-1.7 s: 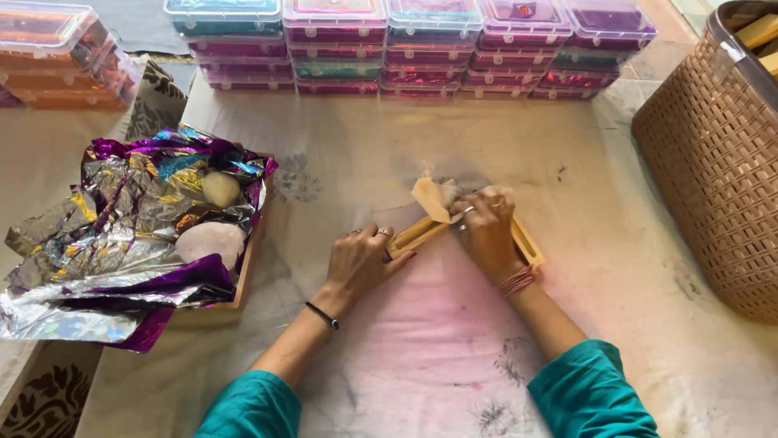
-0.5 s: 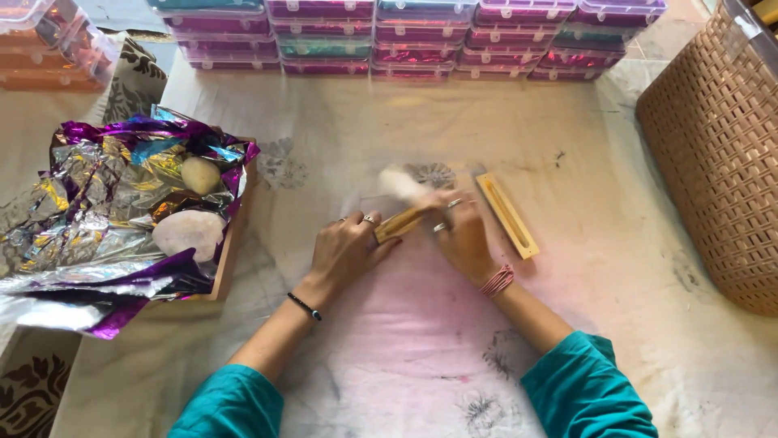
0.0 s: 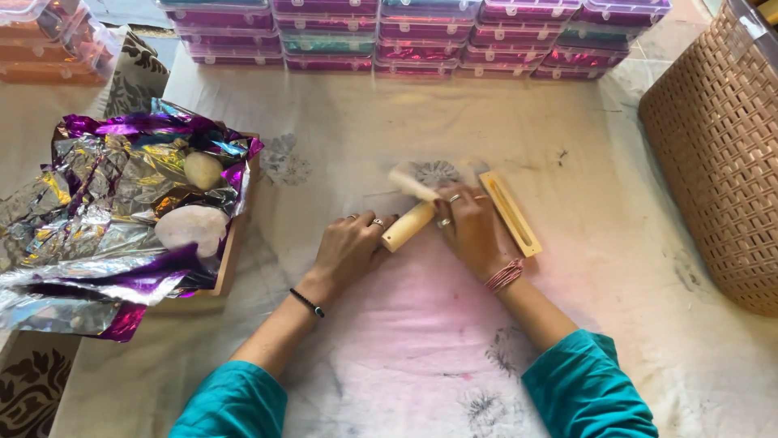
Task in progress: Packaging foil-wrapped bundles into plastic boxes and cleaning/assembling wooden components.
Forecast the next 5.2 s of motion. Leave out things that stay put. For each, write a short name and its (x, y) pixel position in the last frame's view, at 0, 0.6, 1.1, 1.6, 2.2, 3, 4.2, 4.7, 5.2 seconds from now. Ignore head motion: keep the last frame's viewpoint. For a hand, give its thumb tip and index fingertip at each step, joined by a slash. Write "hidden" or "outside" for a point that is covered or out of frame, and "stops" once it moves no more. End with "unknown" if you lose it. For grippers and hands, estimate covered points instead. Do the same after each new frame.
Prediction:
white wiping cloth: (417, 186) (422, 187) (472, 179) (466, 195) (417, 217) (427, 200) (396, 226) (403, 222) (410, 225)
left hand: (392, 244)/(391, 219) (410, 264)/(398, 217) (402, 247)/(394, 206) (391, 237)/(386, 207) (380, 236)/(378, 222) (390, 239)/(381, 232) (394, 252)/(395, 210) (397, 255)/(399, 210) (395, 262)/(405, 220)
right hand: (434, 211)/(431, 202) (446, 205)/(442, 192) (489, 181)/(471, 173) (501, 182)/(484, 178) (412, 250)/(394, 220) (432, 225)/(417, 195) (413, 248)/(399, 230) (412, 248)/(401, 234) (415, 257)/(400, 237)

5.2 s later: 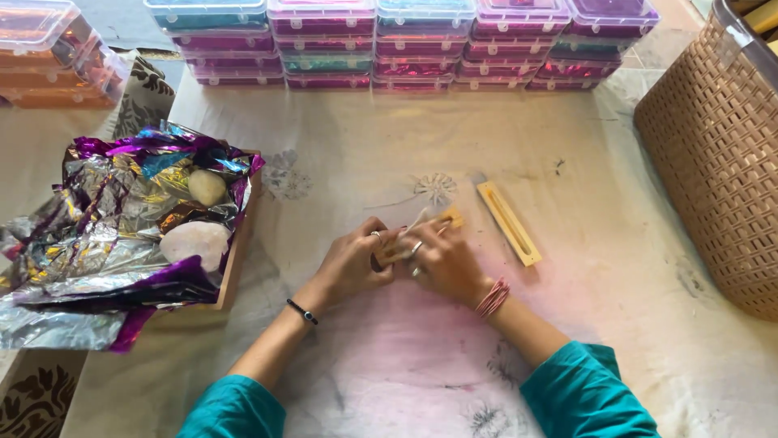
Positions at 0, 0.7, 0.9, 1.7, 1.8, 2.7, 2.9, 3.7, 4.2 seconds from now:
slotted wooden piece: (417, 236) (420, 230) (415, 227) (422, 219) stops
white wiping cloth: (411, 234) (442, 210) (413, 225) (412, 228) (416, 223) (417, 225) (440, 212) (429, 218) (430, 223)
left hand: (397, 271)/(406, 229) (396, 260)/(383, 243) (398, 260)/(383, 241) (400, 253)/(390, 228) (399, 253)/(391, 226) (396, 248)/(384, 225) (399, 249)/(387, 219) (398, 245)/(385, 219) (397, 247)/(394, 213)
right hand: (417, 266)/(402, 246) (434, 233)/(431, 218) (416, 258)/(405, 239) (423, 246)/(415, 229) (421, 251)/(410, 233) (423, 248)/(409, 231) (447, 230)/(436, 213) (431, 241)/(415, 226) (430, 239)/(421, 222)

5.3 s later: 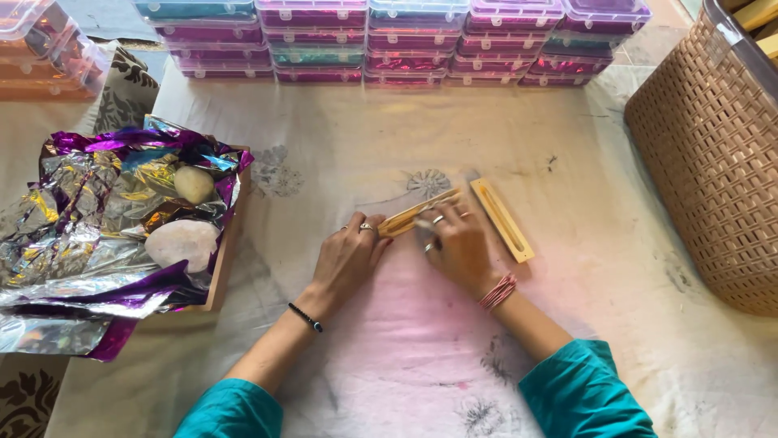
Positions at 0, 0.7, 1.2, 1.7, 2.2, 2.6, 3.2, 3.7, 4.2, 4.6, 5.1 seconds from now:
white wiping cloth: (427, 219) (421, 219) (436, 210) (425, 202) (451, 187) (431, 195) (441, 192) (446, 189) (449, 198) (451, 193) (435, 198)
right hand: (427, 232)/(419, 218) (425, 239)/(406, 222) (434, 232)/(419, 214) (433, 236)/(418, 215) (448, 218)/(436, 199) (427, 226)/(416, 208) (435, 220)/(430, 206) (441, 219)/(433, 199) (445, 221)/(441, 204) (444, 223)/(440, 203) (437, 229)/(428, 204)

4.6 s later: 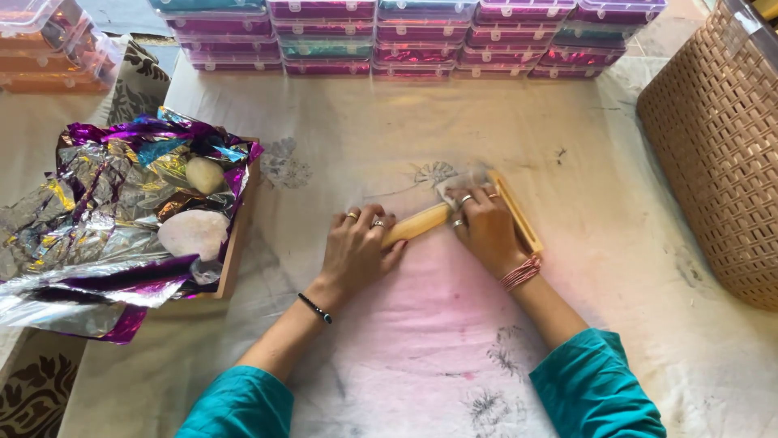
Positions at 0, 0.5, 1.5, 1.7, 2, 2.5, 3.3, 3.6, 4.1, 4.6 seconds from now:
white wiping cloth: (458, 186) (442, 191) (442, 189) (440, 189) (438, 185) (409, 210) (437, 192) (442, 187) stops
left hand: (402, 242)/(391, 221) (399, 239)/(387, 220) (398, 241)/(388, 215) (395, 236)/(384, 212) (391, 236)/(391, 203) (386, 236)/(374, 181) (395, 239)/(385, 186) stops
right hand: (451, 217)/(447, 196) (444, 222)/(435, 197) (446, 214)/(438, 191) (442, 215)/(434, 192) (442, 215)/(435, 188) (405, 247)/(383, 220) (424, 226)/(417, 199) (435, 223)/(421, 196) (451, 219)/(434, 191) (444, 220)/(427, 194)

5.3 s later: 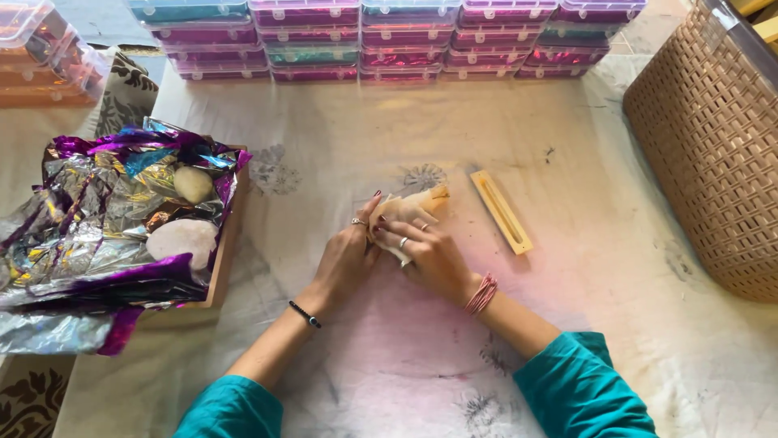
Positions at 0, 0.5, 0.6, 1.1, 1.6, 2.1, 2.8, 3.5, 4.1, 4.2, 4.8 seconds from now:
slotted wooden piece: (408, 211) (411, 210) (405, 216) (404, 216) (410, 214) (412, 211) (411, 210) (413, 209) (396, 220) (394, 222) (375, 207)
white wiping cloth: (405, 215) (403, 214) (425, 196) (424, 195) (436, 189) (436, 187) (404, 213) (446, 182) (419, 220) (418, 222) (413, 222)
left hand: (385, 242)/(375, 192) (386, 243)/(377, 192) (390, 242)/(378, 192) (389, 242)/(377, 193) (390, 242)/(379, 193) (390, 242)/(379, 194) (387, 241)/(379, 193) (390, 240)/(378, 192) (382, 232)/(379, 209) (382, 233)/(382, 218) (380, 215)/(369, 198)
right hand: (402, 245)/(381, 228) (408, 243)/(386, 223) (422, 230)/(403, 211) (425, 232)/(403, 211) (433, 224)/(412, 205) (439, 223)/(418, 199) (408, 250)/(380, 227) (438, 214)/(425, 190) (428, 228)/(416, 203) (425, 234)/(413, 206) (420, 232)/(417, 211)

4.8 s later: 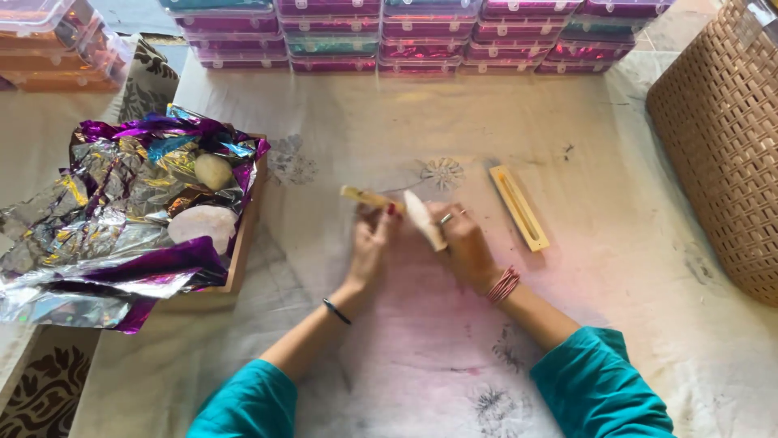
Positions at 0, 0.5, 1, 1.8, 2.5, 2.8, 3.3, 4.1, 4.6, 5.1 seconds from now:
slotted wooden piece: (387, 203) (371, 208) (381, 200) (424, 215) (378, 193) (360, 188) stops
slotted wooden piece: (519, 208) (519, 208) (519, 208) (519, 208) (519, 208) (526, 219) (428, 225) (424, 209) stops
white wiping cloth: (424, 219) (417, 234) (451, 195) (429, 233) (497, 176) (472, 193) (447, 206) (449, 214) (455, 202) (449, 203)
left hand: (392, 211)/(381, 193) (371, 205)/(389, 203) (380, 206)/(393, 202) (400, 215)/(423, 227) (388, 217)/(368, 195) (382, 216)/(358, 178) (419, 244)/(403, 214) (414, 236)/(408, 210) (399, 221)/(409, 211) (401, 220)/(409, 209)
right hand: (432, 230)/(429, 208) (420, 245)/(425, 210) (443, 211)/(446, 191) (418, 243)/(416, 221) (489, 184)/(499, 163) (476, 204)/(486, 176) (446, 211)/(447, 195) (441, 227)/(433, 213) (445, 221)/(441, 205) (449, 225)/(437, 207)

